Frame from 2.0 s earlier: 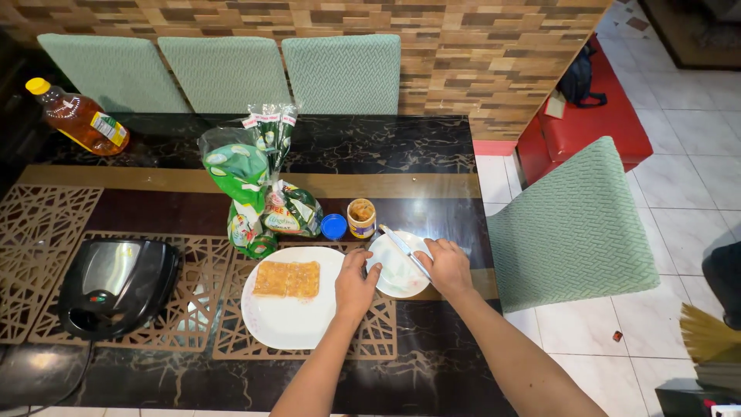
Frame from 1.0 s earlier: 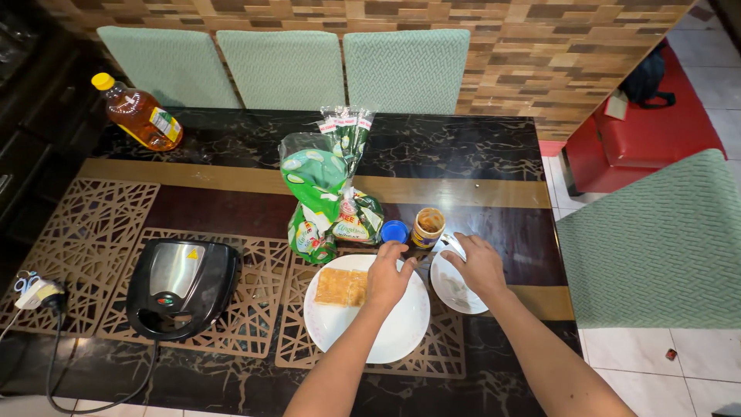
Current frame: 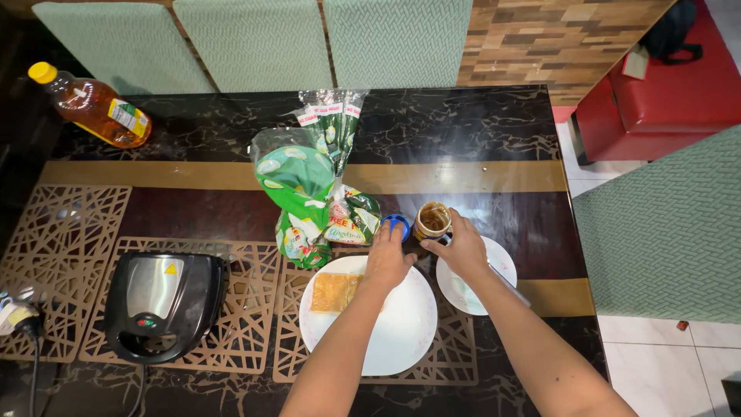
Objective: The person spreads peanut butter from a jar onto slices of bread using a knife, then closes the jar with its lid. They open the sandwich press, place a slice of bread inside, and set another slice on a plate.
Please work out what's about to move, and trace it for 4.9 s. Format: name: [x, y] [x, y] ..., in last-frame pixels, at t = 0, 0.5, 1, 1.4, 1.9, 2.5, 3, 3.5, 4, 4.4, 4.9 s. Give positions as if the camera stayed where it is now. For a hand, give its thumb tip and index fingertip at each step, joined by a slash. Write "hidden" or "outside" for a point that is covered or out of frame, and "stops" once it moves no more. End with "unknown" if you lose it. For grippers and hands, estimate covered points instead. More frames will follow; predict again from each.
blue jar lid: [397, 226] [395, 222] [394, 220] [392, 199] [433, 215] stops
left hand: [414, 258]/[399, 221] [410, 247]/[401, 204] [401, 243]/[400, 202] [408, 202]/[381, 184] [442, 232]/[431, 206] [449, 234]/[430, 202] [438, 235]/[440, 195] [446, 233]/[429, 201] [442, 238]/[441, 192] [443, 237]/[436, 196] [438, 237]/[436, 201]

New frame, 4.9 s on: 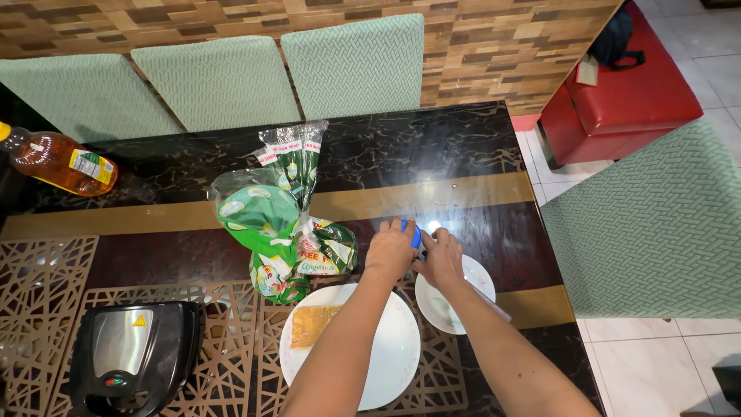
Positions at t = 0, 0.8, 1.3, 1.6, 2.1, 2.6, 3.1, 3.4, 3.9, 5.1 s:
left hand: [415, 253]/[410, 218] [415, 251]/[409, 218] [416, 253]/[411, 222] [414, 248]/[413, 214] [426, 321]/[418, 316] [415, 351]/[412, 325] [384, 369]/[379, 340] [345, 382]/[341, 351] [304, 399]/[303, 365] outside/[264, 388]
right hand: [411, 265]/[418, 231] [424, 318]/[436, 290] [448, 372]/[461, 336] [475, 394]/[487, 358] [475, 396]/[483, 360] [469, 405]/[476, 370] [433, 403]/[446, 361] [389, 404]/[409, 365] outside/[381, 380] outside/[346, 388]

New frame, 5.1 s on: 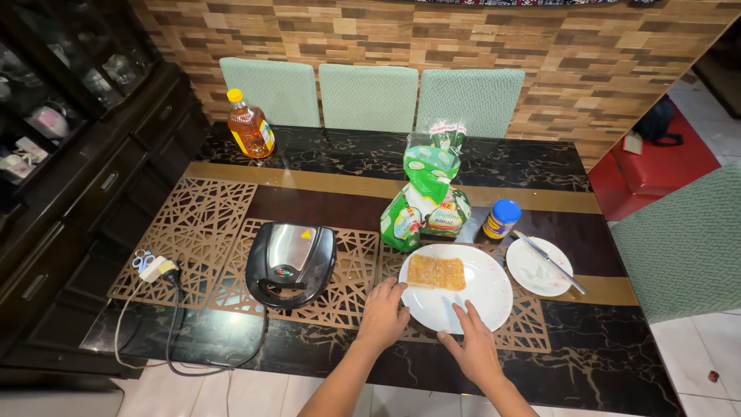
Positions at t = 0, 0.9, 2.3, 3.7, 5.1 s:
left hand: [406, 310]/[404, 284] [352, 305]/[359, 291] [373, 299]/[372, 300] [401, 302]/[400, 304] [427, 294]/[425, 267]
right hand: [440, 334]/[456, 305] [388, 331]/[411, 306] [403, 334]/[426, 307] [434, 333]/[452, 306] [474, 317]/[484, 289]

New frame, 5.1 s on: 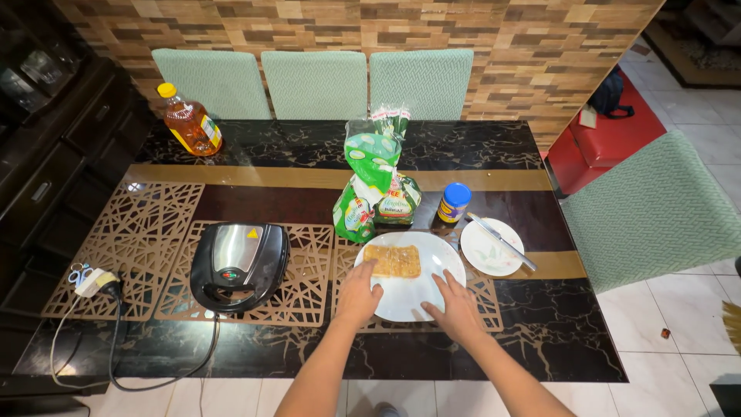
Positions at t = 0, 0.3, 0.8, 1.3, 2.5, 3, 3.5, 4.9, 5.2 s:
bread slice with peanut butter: [377, 259] [377, 259] [377, 259] [377, 259] [376, 257] [378, 253] [378, 253] [395, 241] [383, 247]
left hand: [376, 286]/[374, 259] [378, 291]/[361, 252] [365, 285]/[347, 261] [368, 275]/[352, 268] [365, 270]/[356, 270] [367, 267]/[366, 263] [367, 268]/[368, 267] [394, 256]/[393, 254] [372, 261]/[373, 261]

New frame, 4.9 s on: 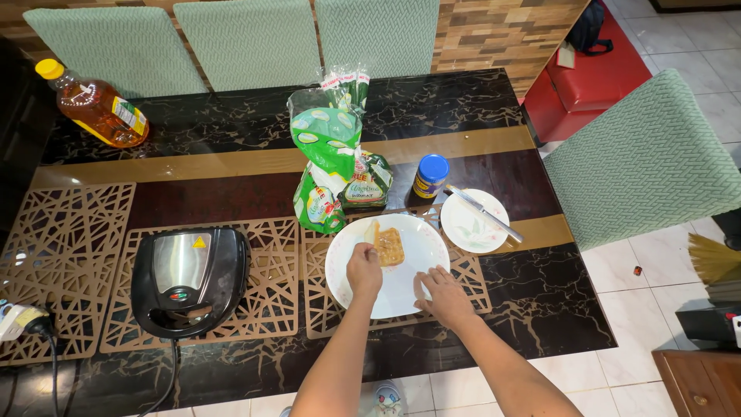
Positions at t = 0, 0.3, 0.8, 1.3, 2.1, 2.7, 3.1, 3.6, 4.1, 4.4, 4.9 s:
bread slice with peanut butter: [372, 237] [359, 245] [355, 250] stops
left hand: [372, 252]/[371, 249] [349, 258]/[350, 257] [335, 268]/[333, 262] [333, 285]/[329, 275] [344, 291]/[336, 276] [346, 291]/[338, 277] [347, 292]/[339, 277] [349, 294]/[338, 277] [349, 295]/[338, 278] [349, 296]/[339, 279] [381, 300]/[378, 280]

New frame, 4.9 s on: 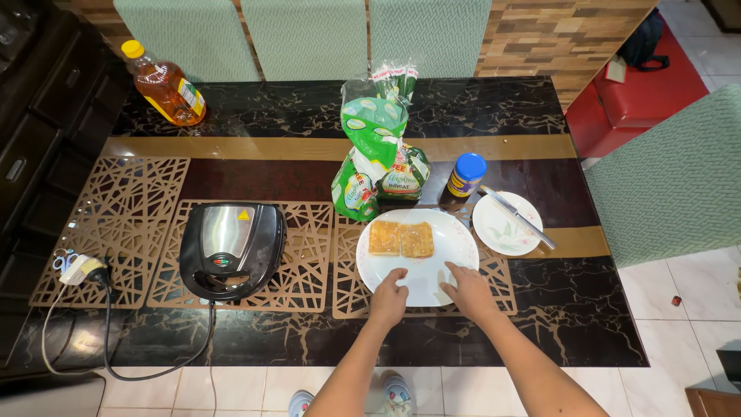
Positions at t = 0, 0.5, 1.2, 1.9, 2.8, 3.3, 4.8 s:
left hand: [405, 285]/[403, 267] [410, 288]/[411, 273] [408, 286]/[412, 270] [410, 282]/[413, 268] [413, 276]/[415, 261] [414, 269]/[415, 254] [384, 263]/[382, 248]
right hand: [442, 285]/[448, 261] [435, 278]/[445, 256] [437, 275]/[446, 254] [434, 270]/[443, 249] [424, 261]/[433, 242] stops

